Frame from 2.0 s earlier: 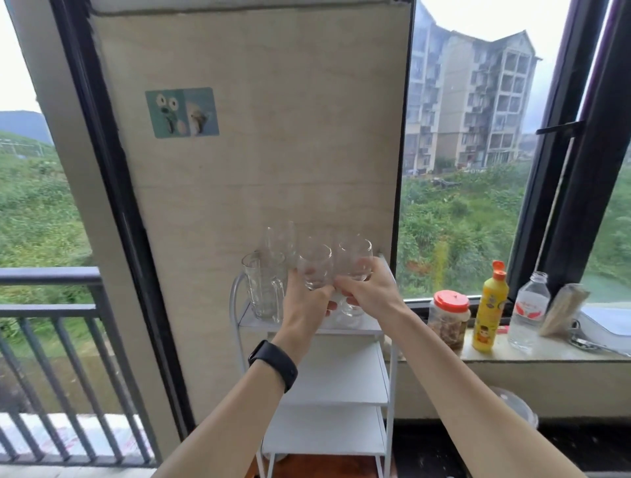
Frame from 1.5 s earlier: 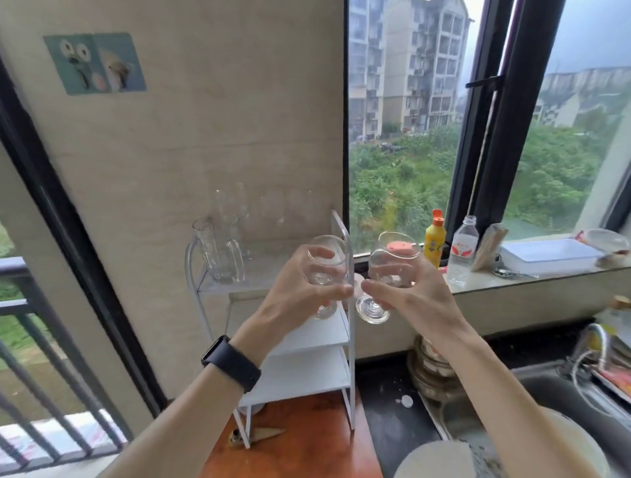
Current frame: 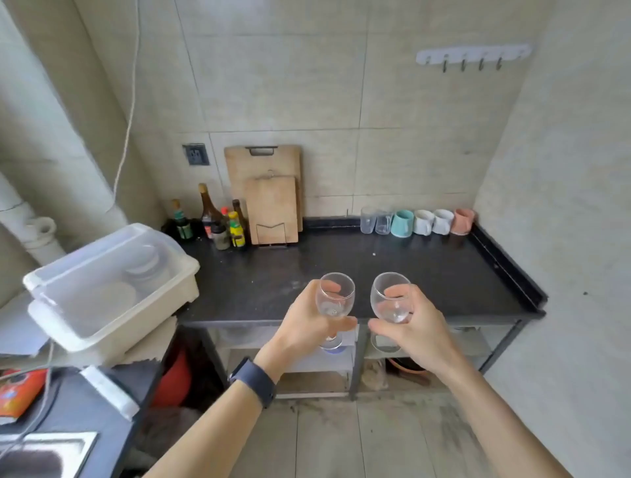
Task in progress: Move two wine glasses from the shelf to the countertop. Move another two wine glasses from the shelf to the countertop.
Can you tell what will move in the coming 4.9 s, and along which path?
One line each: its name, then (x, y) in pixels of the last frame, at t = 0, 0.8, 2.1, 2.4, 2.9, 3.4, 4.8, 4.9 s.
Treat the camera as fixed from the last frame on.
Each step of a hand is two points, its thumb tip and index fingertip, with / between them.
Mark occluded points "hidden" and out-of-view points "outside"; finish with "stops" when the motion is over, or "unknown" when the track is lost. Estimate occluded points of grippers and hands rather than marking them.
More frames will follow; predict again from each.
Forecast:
small clear wine glass: (334, 305) (390, 217) (461, 222) (465, 225) (467, 226) (467, 226) hidden hidden
small clear wine glass: (390, 306) (421, 215) (480, 224) (482, 225) (482, 228) (482, 228) hidden hidden
left hand: (355, 320)/(340, 290) (401, 225)/(391, 214) (470, 229)/(461, 221) (471, 232)/(465, 224) (473, 233)/(466, 224) (467, 234)/(460, 227) outside unknown
right hand: (370, 323)/(385, 295) (413, 226)/(416, 216) (470, 230)/(478, 225) (473, 231)/(479, 226) (473, 233)/(480, 229) (482, 235)/(487, 234) (227, 473)/outside outside

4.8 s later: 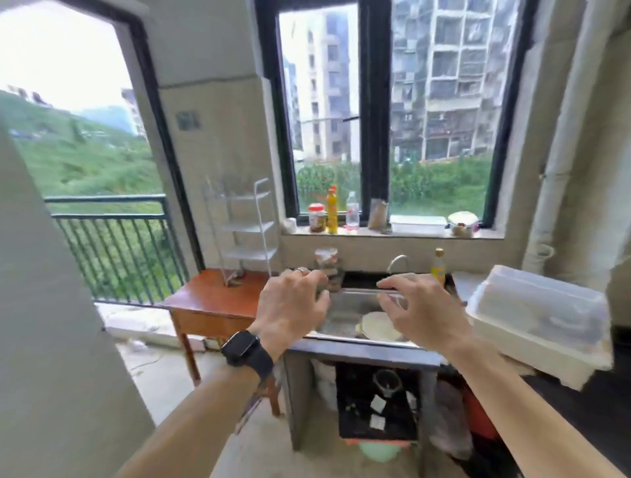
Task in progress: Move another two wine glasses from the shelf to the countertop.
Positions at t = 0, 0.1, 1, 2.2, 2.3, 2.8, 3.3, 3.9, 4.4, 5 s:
small clear wine glass: hidden hidden (232, 178) (232, 178) (232, 178) (234, 174) (234, 162) (254, 179) (306, 265) outside
small clear wine glass: hidden hidden (244, 177) (244, 177) (244, 177) (244, 174) (249, 160) (265, 186) (313, 280) outside
left hand: (329, 288)/(328, 274) (286, 270)/(285, 259) (210, 203)/(210, 198) (239, 178)/(233, 173) (240, 179)/(232, 172) (240, 177)/(232, 172) (238, 163)/(233, 158) (259, 182)/(260, 174) (303, 271)/(318, 263) outside
right hand: (381, 295)/(376, 285) (335, 277)/(331, 268) (238, 206)/(238, 199) (245, 176)/(256, 167) (245, 177)/(257, 168) (239, 175)/(250, 174) (244, 160)/(255, 154) (259, 187)/(269, 183) (307, 276)/(320, 275) outside

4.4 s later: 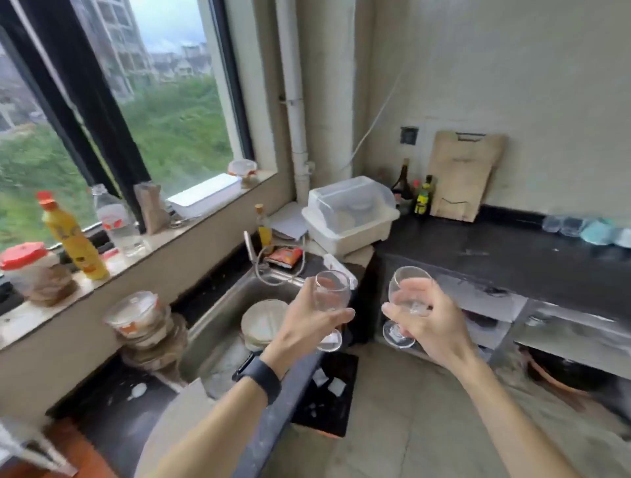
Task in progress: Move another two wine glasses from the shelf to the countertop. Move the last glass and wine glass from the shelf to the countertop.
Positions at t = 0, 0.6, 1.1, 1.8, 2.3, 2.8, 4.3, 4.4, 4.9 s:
small clear wine glass: (331, 304) outside outside outside outside outside outside outside hidden
small clear wine glass: (407, 301) outside outside outside outside outside outside outside hidden
left hand: (352, 313)/(336, 286) outside outside outside outside outside outside outside outside
right hand: (384, 307)/(398, 287) outside outside outside outside outside outside outside outside

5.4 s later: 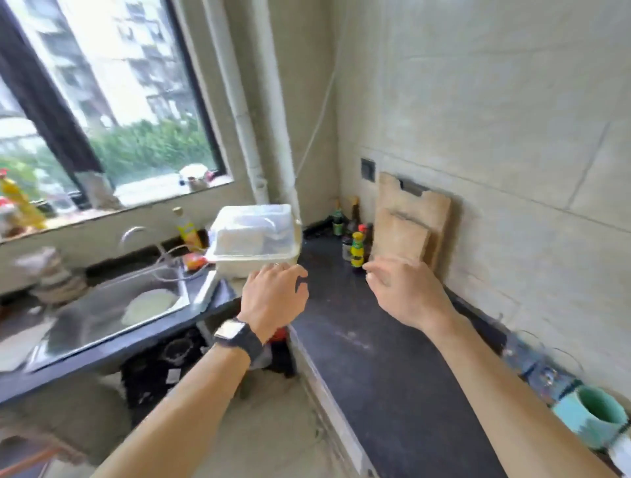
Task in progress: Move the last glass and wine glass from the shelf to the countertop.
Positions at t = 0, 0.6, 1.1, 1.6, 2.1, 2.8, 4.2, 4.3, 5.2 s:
left hand: (304, 282)/(307, 272) outside outside outside outside outside outside outside outside
right hand: (371, 273)/(363, 269) outside outside outside outside outside outside outside outside

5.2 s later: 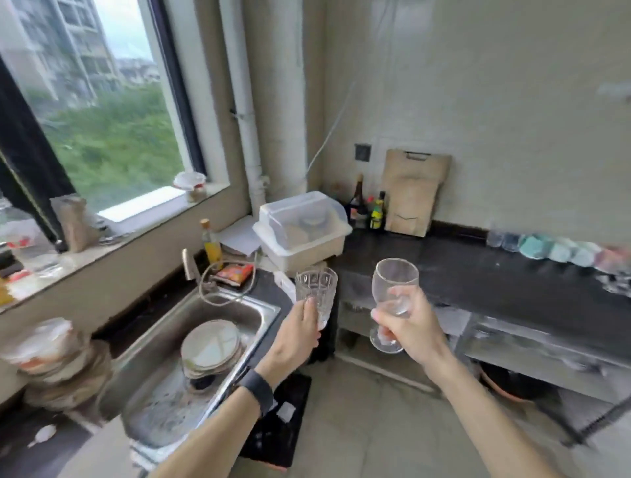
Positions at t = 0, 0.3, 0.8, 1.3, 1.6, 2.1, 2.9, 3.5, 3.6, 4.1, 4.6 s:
faceted clear glass mug: (315, 294) (458, 270) (572, 259) (589, 254) (601, 258) (617, 270) outside outside outside outside outside
large clear wine glass: (392, 298) (528, 285) outside outside outside outside outside outside outside outside outside
left hand: (315, 295)/(319, 319) (451, 271)/(450, 293) (566, 264)/(558, 276) (586, 258)/(584, 268) (596, 264)/(597, 269) (613, 277)/(622, 282) outside outside/(616, 293) outside/(607, 281) outside/(622, 285) outside/(622, 283)
right hand: (375, 315)/(389, 296) (504, 302)/(518, 287) (610, 285)/(626, 277) outside outside outside outside outside outside outside outside

